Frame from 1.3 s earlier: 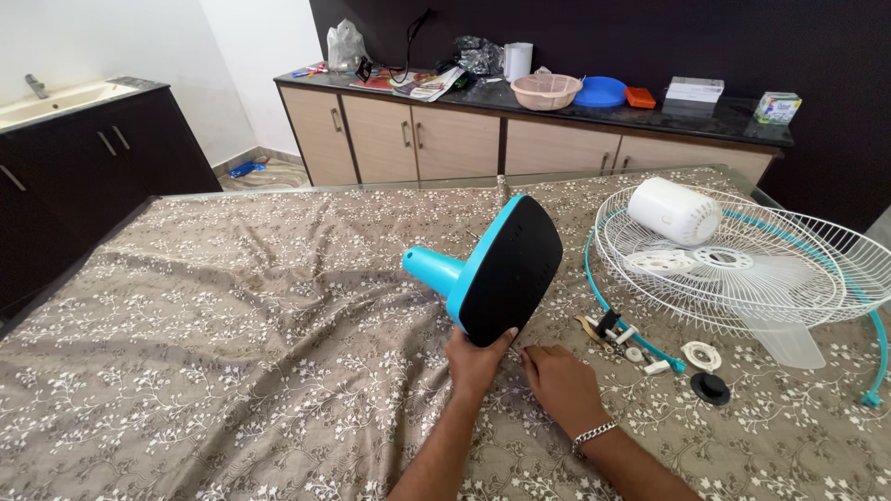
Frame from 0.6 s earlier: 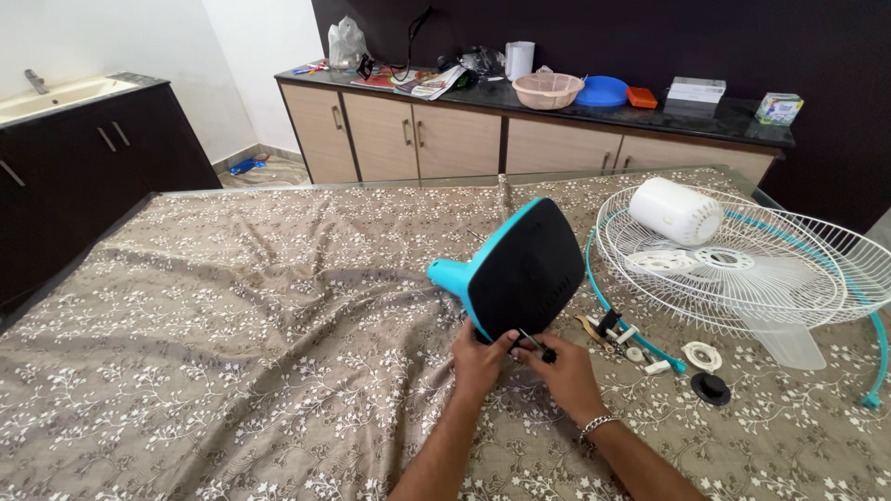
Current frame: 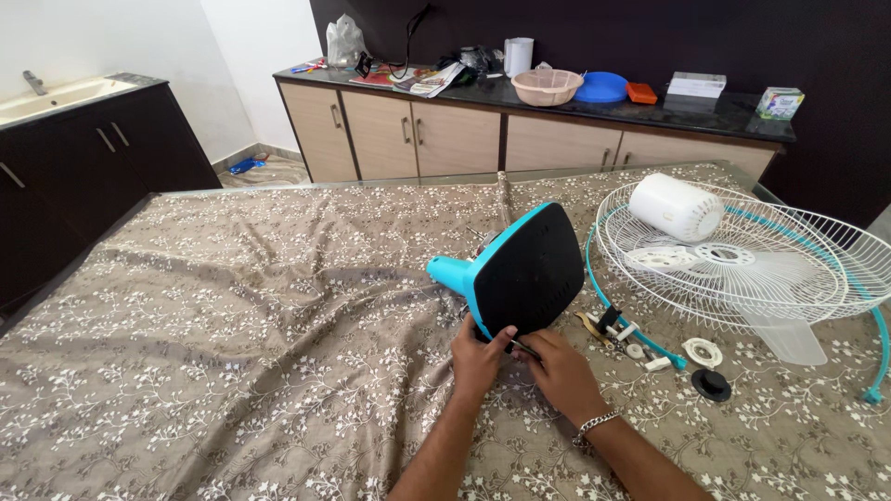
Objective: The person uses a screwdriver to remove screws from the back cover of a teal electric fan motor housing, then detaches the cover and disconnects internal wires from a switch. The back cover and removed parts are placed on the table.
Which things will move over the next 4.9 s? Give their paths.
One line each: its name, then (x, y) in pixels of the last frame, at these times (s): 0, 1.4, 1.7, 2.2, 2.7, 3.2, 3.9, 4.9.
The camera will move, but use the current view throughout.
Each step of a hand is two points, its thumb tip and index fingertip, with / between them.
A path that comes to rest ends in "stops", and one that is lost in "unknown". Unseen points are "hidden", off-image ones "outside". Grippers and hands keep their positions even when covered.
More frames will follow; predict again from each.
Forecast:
teal fan base housing: (480, 273) (430, 254) (435, 261) (432, 260) (436, 260) (447, 265) (449, 264) (468, 270)
black vented cover: (529, 273) (476, 265) (484, 267) (483, 269) (488, 269) (496, 272) (496, 273) (513, 275)
right hand: (525, 356)/(521, 339) (522, 354)/(513, 357) (522, 352)/(510, 364) (521, 354)/(509, 363) (523, 354)/(512, 359) (521, 352)/(510, 356) (522, 352)/(510, 356) (525, 355)/(523, 339)

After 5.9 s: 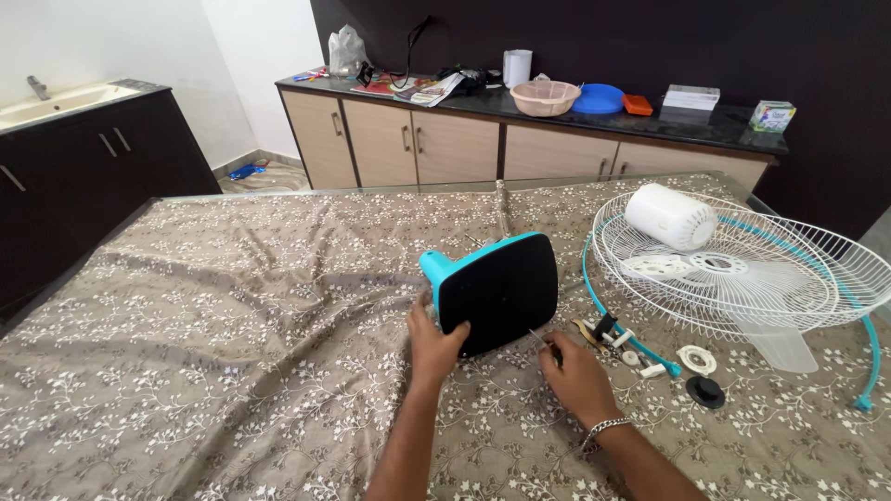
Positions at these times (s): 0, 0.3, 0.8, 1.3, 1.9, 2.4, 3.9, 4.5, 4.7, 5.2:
teal fan base housing: (466, 278) (477, 270) (474, 268) (479, 269) (478, 275) (488, 274) (488, 304) stops
black vented cover: (498, 295) (507, 295) (503, 295) (507, 299) (513, 310) (520, 314) (550, 289) (635, 255) (634, 244) (591, 258)
green-handled screwdriver: (550, 348) (560, 343) (571, 328) (579, 312) (585, 316) (585, 319) hidden (659, 315) (657, 318) (633, 341)
left hand: (466, 325)/(421, 291) (495, 295)/(475, 259) (500, 296)/(458, 260) (480, 285)/(475, 262) (521, 288)/(515, 268) (517, 295)/(495, 269) (459, 431)/(461, 410) (470, 411)/(467, 406) (496, 387)/(496, 385) (553, 378)/(550, 356)
right hand: (543, 348)/(546, 344) (551, 342)/(556, 343) (542, 336)/(564, 310) (545, 320)/(576, 292) (550, 328)/(570, 313) (560, 316)/(564, 314) (622, 297)/(600, 303) (628, 297)/(645, 291) (622, 304)/(647, 292) (600, 323)/(610, 324)

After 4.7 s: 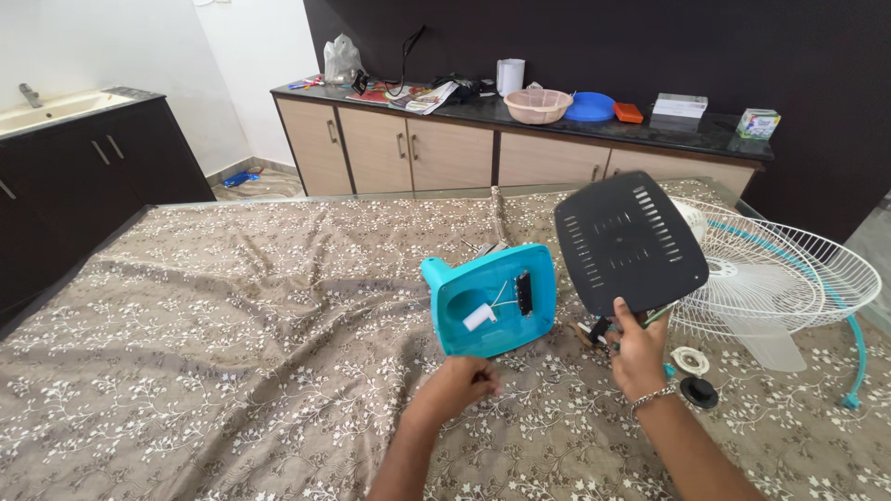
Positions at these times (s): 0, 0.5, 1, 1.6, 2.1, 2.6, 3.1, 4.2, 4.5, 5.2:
teal fan base housing: (490, 299) (490, 299) (490, 299) (463, 297) (475, 288) stops
black vented cover: (629, 245) (587, 259) (507, 406) (474, 400) (491, 389) (499, 393) (506, 401) stops
green-handled screwdriver: (651, 317) (629, 340) (578, 367) (563, 378) (565, 378) (558, 366) (568, 355) (581, 351) stops
left hand: (494, 386)/(494, 384) (551, 377)/(548, 355) (439, 336)/(470, 329) (438, 345)/(439, 333) (456, 334)/(446, 322) (479, 351)/(462, 337) (482, 355)/(472, 347) (473, 352)/(472, 348) stops
right hand: (618, 304)/(642, 292) (596, 322)/(606, 324) (571, 372)/(568, 368) (567, 388)/(547, 373) (577, 383)/(563, 376) (574, 378)/(572, 364) (556, 366)/(553, 358) (592, 366)/(591, 359) (593, 367)/(592, 351) (582, 361)/(580, 349)

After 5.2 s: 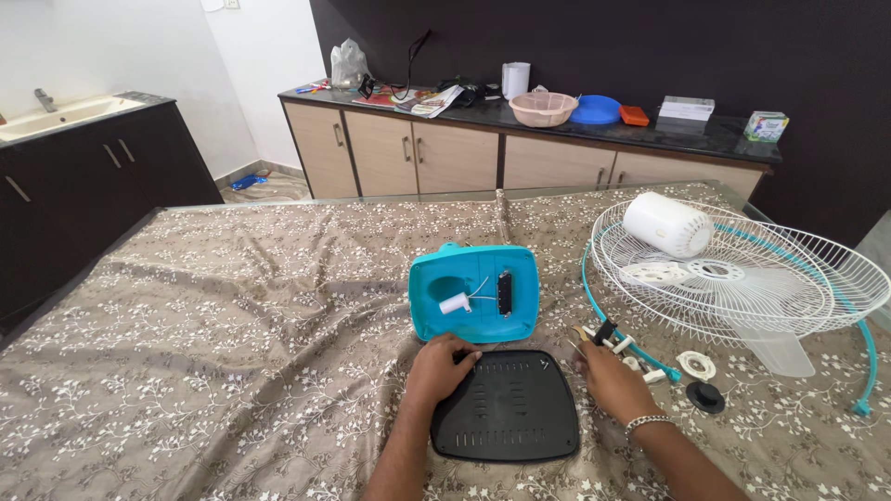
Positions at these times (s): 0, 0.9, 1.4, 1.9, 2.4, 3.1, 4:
teal fan base housing: (473, 292) (473, 292) (473, 292) (473, 292) (473, 292) (491, 306) (493, 313)
black vented cover: (504, 405) (501, 407) (376, 399) (316, 394) (310, 398) stops
green-handled screwdriver: (579, 352) (568, 358) (564, 360) (564, 360) (573, 361) (548, 360) (532, 364)
white wired capacitor: (454, 303) (454, 303) (454, 303) (454, 303) (454, 303) (454, 303) (482, 326)
small metal screws: (544, 363) (536, 358) (416, 342) (311, 334) (308, 340) stops
left hand: (477, 355)/(473, 351) (467, 355)/(463, 353) (335, 359)/(335, 354) (256, 392)/(252, 394) (408, 318)/(379, 302) (437, 328)/(430, 322) (489, 350)/(486, 322)
right hand: (585, 366)/(583, 354) (562, 362)/(560, 353) (552, 362)/(556, 355) (553, 365)/(556, 357) (558, 362)/(561, 350) (545, 368)/(532, 331) (522, 365)/(530, 362)

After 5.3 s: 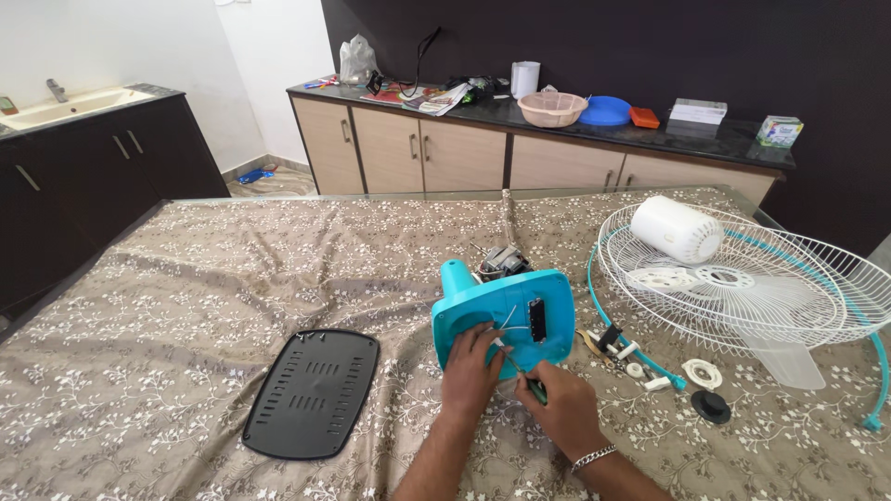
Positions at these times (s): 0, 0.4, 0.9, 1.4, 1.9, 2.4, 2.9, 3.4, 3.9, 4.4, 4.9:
green-handled screwdriver: (530, 383) (528, 386) (524, 385) (514, 373) (512, 371) stops
left hand: (506, 351)/(500, 334) (506, 354)/(504, 346) (499, 352)/(500, 348) (500, 348)/(490, 331) (504, 353)/(488, 326) (501, 356)/(491, 327) (498, 348)/(484, 322) (498, 346)/(483, 321) (498, 347)/(482, 322) (497, 348)/(483, 322) (497, 347)/(491, 336)
right hand: (517, 380)/(534, 382) (515, 381)/(530, 383) (507, 390)/(517, 374) (515, 392)/(510, 375) (518, 395)/(508, 382) (517, 403)/(500, 389) (529, 389)/(509, 377) (522, 393)/(504, 378) stops

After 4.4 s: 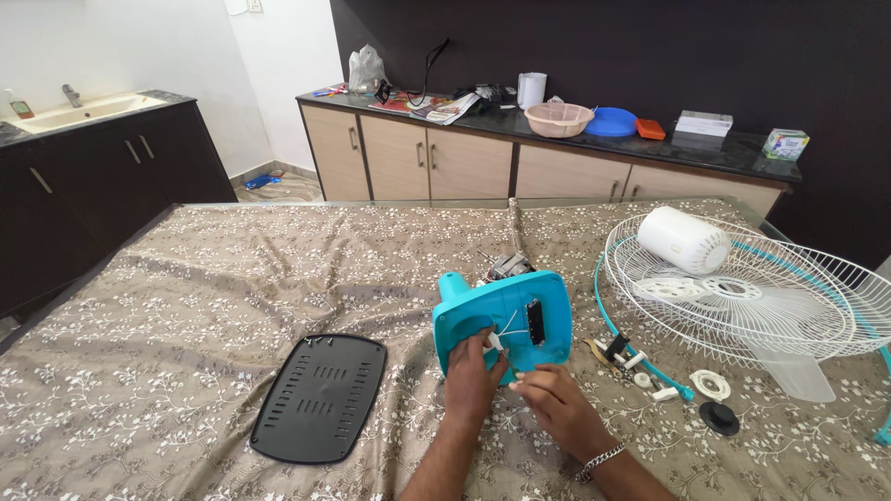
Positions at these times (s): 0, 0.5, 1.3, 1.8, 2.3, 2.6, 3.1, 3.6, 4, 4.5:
green-handled screwdriver: (518, 376) (516, 376) (517, 379) (521, 376) (519, 387) (526, 391) (541, 387) (553, 374) stops
white wired capacitor: (493, 341) (492, 337) (491, 339) (491, 338) (490, 338) (489, 339) (489, 343) (506, 361) stops
left hand: (504, 357)/(490, 330) (504, 355)/(498, 344) (505, 355)/(499, 347) (504, 356)/(501, 346) (506, 356)/(500, 348) (506, 354)/(502, 348) (509, 356)/(503, 348) (524, 364)/(515, 345) (527, 367)/(513, 348) (525, 362)/(522, 352)
right hand: (522, 402)/(513, 384) (524, 401)/(512, 389) (519, 405)/(507, 392) (519, 398)/(517, 382) (524, 408)/(513, 402) (526, 404)/(518, 388) (532, 389)/(532, 379) (544, 374)/(543, 360) (536, 371)/(531, 358) (536, 378)/(533, 366)

